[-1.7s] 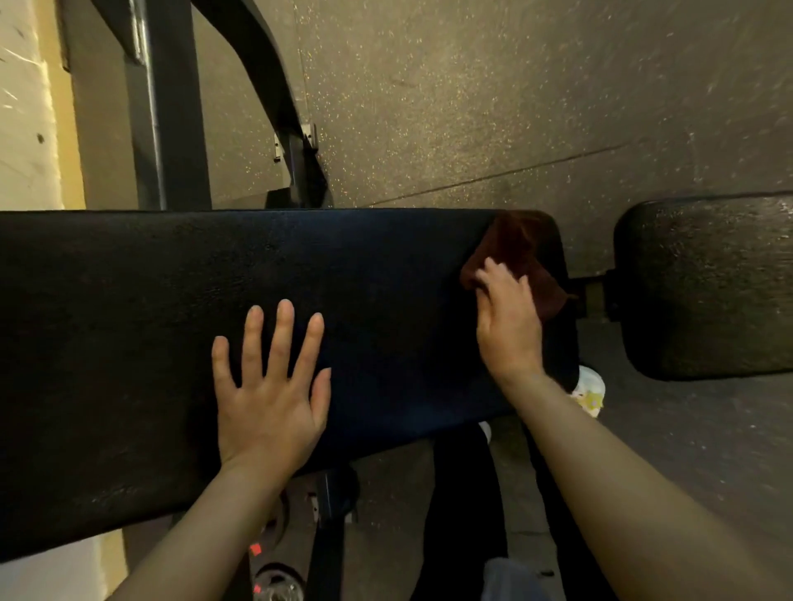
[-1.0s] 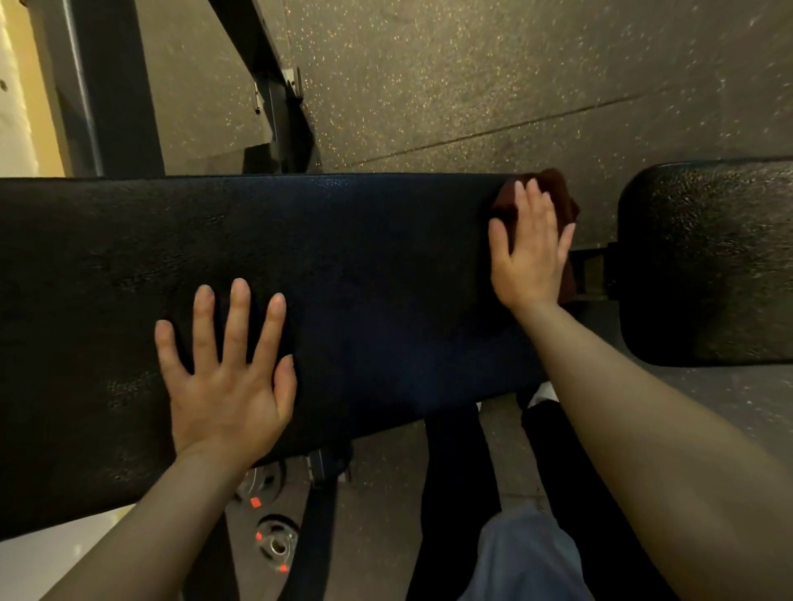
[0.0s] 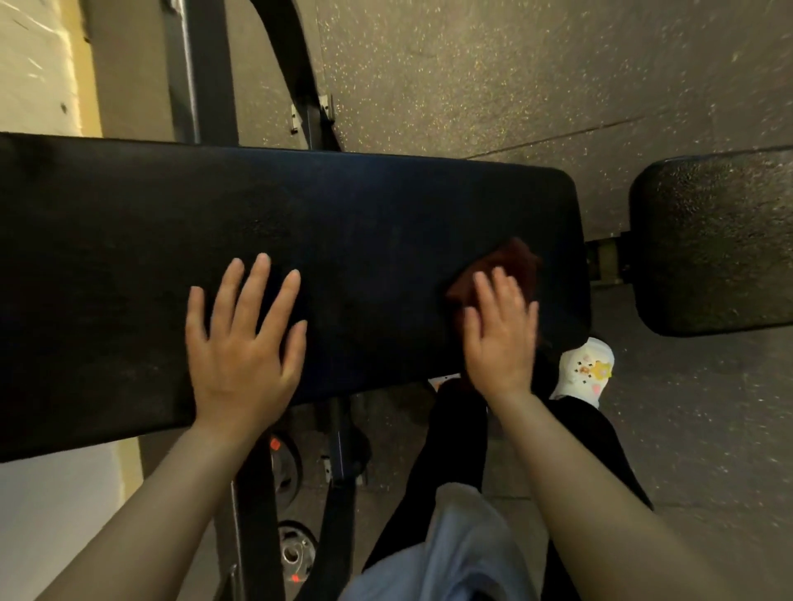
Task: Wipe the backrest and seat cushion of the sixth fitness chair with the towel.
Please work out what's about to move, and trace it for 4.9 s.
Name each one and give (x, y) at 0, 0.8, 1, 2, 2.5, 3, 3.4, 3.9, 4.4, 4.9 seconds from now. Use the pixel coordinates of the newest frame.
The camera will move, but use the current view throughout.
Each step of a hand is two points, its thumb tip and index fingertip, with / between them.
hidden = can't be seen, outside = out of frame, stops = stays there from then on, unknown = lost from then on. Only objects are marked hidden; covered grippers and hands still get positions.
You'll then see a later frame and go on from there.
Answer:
dark red towel: (496, 285) (353, 265) (501, 226) (425, 185) (308, 154) (330, 173) (395, 164) (230, 194) (217, 176) (52, 155)
left hand: (295, 317)/(284, 268) (146, 339)/(121, 290) (162, 337)/(128, 284) (166, 340)/(140, 288) (161, 337)/(142, 287) (163, 336)/(139, 285) (163, 336)/(139, 285) (166, 336)/(140, 284) (155, 336)/(149, 297) outside
right hand: (472, 309)/(482, 275) (334, 310)/(333, 266) (472, 228)/(494, 203) (392, 199)/(406, 157) (296, 194)/(290, 152) (302, 206)/(291, 163) (371, 190)/(377, 151) (201, 247)/(162, 211) (192, 232)/(172, 177) (42, 246)/outside

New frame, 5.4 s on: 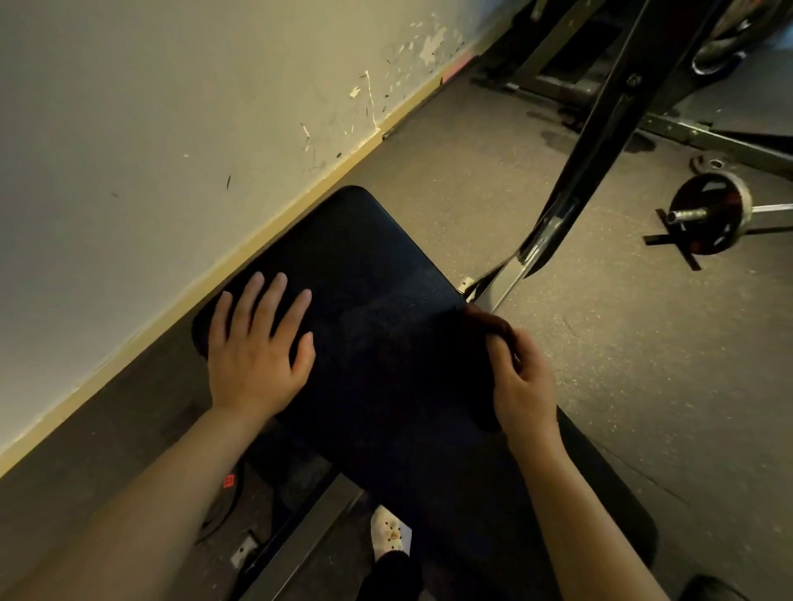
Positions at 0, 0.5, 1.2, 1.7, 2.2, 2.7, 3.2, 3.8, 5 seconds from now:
dark red towel: (491, 362) (432, 408) (353, 367) (342, 237) (387, 293) (401, 297) (452, 346) (427, 338) (383, 299)
left hand: (303, 327)/(294, 289) (447, 428)/(431, 366) (245, 302)/(250, 273) (289, 306)/(294, 264) (298, 313)/(303, 267) (303, 321)/(310, 275) (321, 355)/(342, 309) (315, 340)/(328, 285) (310, 331)/(312, 283)
right hand: (489, 338)/(481, 325) (450, 375)/(423, 359) (341, 371)/(353, 333) (294, 253)/(303, 207) (359, 303)/(386, 262) (334, 283)/(355, 229) (432, 341)/(463, 302) (374, 294)/(408, 259) (343, 281)/(371, 245)

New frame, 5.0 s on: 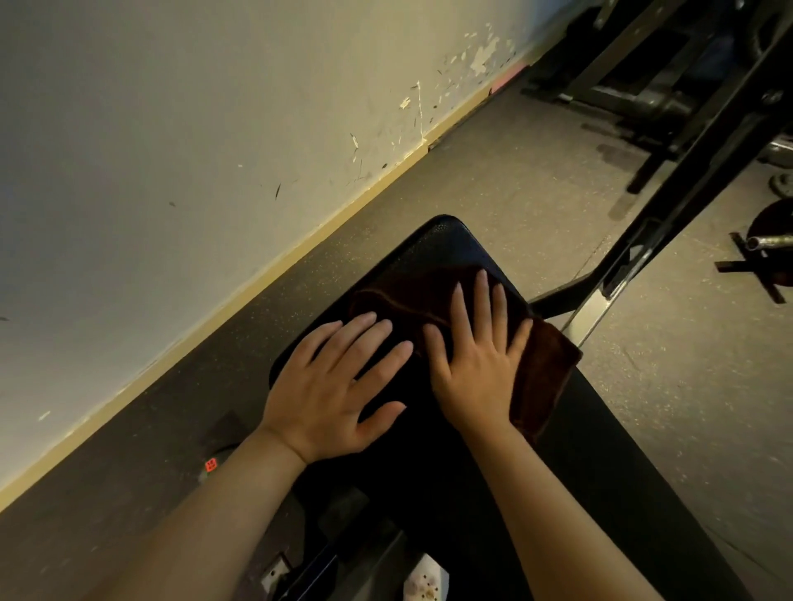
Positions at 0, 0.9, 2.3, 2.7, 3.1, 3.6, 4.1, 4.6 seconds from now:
dark red towel: (477, 347) (411, 452) outside (490, 551) outside outside outside outside
left hand: (400, 387)/(402, 329) (236, 520)/(243, 482) (409, 445)/(436, 400) (413, 440)/(440, 396) (510, 568)/(528, 513) (543, 588)/(562, 536) (549, 596)/(567, 541) outside/(550, 565)
right hand: (433, 325)/(462, 282) (328, 464)/(344, 413) (571, 561)/(611, 545) (415, 536)/(452, 481) outside/(521, 560) outside outside outside

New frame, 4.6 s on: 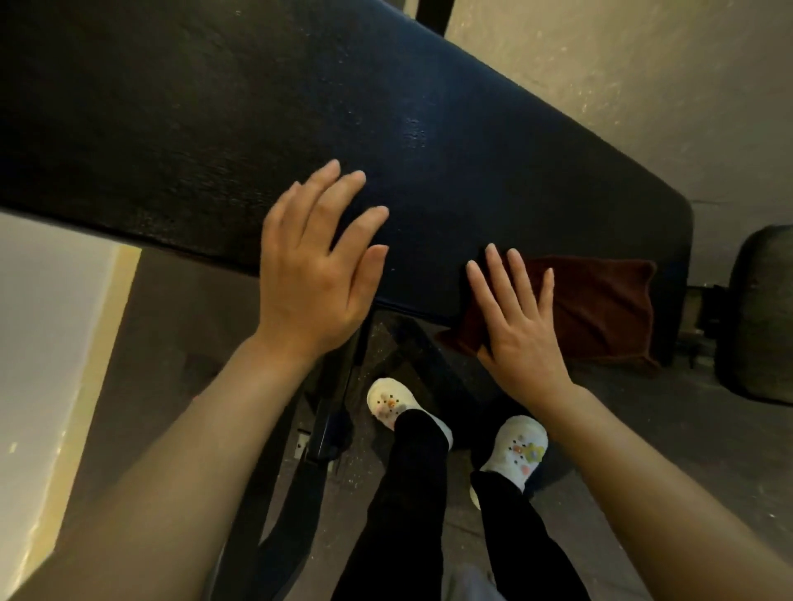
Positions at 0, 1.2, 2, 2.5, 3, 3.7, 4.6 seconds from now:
dark red towel: (564, 310) outside outside outside outside outside outside
left hand: (376, 232)/(371, 206) outside outside outside outside outside outside
right hand: (469, 337)/(471, 258) outside outside outside outside outside outside

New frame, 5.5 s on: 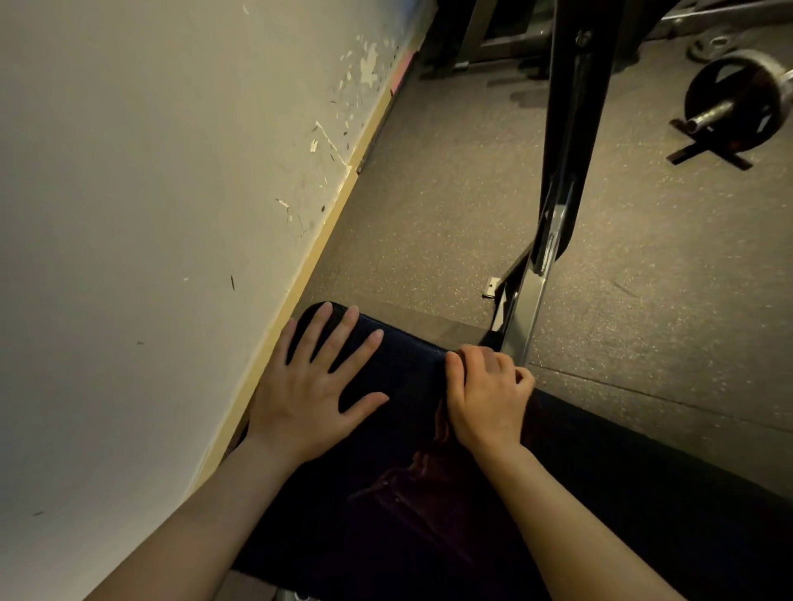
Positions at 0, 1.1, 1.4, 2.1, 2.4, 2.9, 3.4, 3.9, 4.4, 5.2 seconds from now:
dark red towel: (452, 477) (565, 508) (638, 529) (693, 540) (724, 548) (761, 558) outside outside (747, 539) (656, 537)
left hand: (378, 389)/(370, 331) (479, 424)/(467, 374) (482, 418)/(476, 370) (626, 487)/(621, 441) (628, 488)/(624, 440) (633, 487)/(632, 438) (637, 483)/(632, 435) (640, 483)/(632, 438) (612, 562)/(603, 515) (352, 497)/(331, 455)
right hand: (451, 353)/(450, 359) (580, 407)/(566, 413) (660, 429)/(647, 450) (669, 460)/(656, 441) (703, 473)/(691, 456) (732, 491)/(720, 473) outside outside/(779, 568) (718, 520)/(760, 508) (620, 511)/(656, 498)

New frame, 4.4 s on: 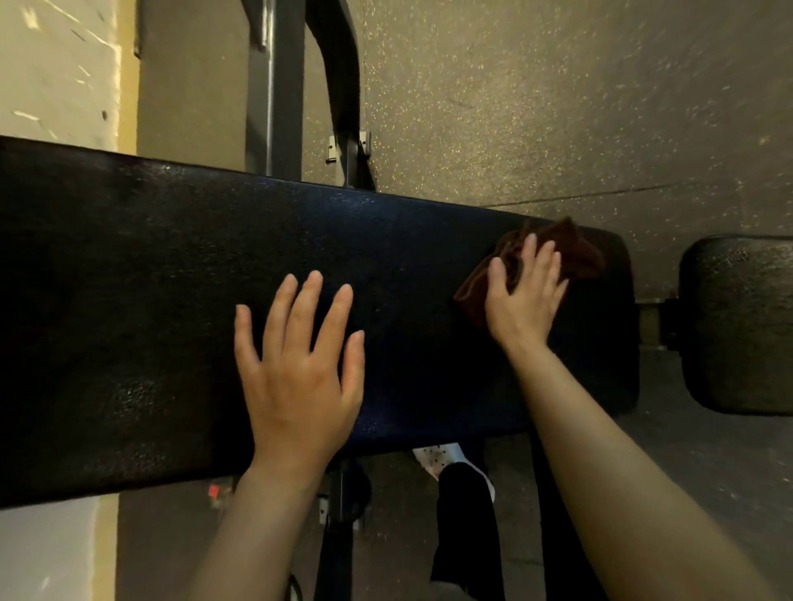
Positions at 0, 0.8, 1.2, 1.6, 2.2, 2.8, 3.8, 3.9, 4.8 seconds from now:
dark red towel: (527, 270) (418, 294) outside (85, 210) outside outside (486, 335) (559, 330) (573, 288)
left hand: (347, 331)/(334, 287) outside outside outside outside outside (376, 449)/(359, 392) (443, 433)/(434, 377) (500, 432)/(475, 373)
right hand: (498, 262)/(537, 236) (374, 282)/(419, 257) outside (67, 287)/(74, 207) outside (2, 491)/outside (467, 369)/(471, 315) (533, 349)/(543, 306) (567, 275)/(576, 238)

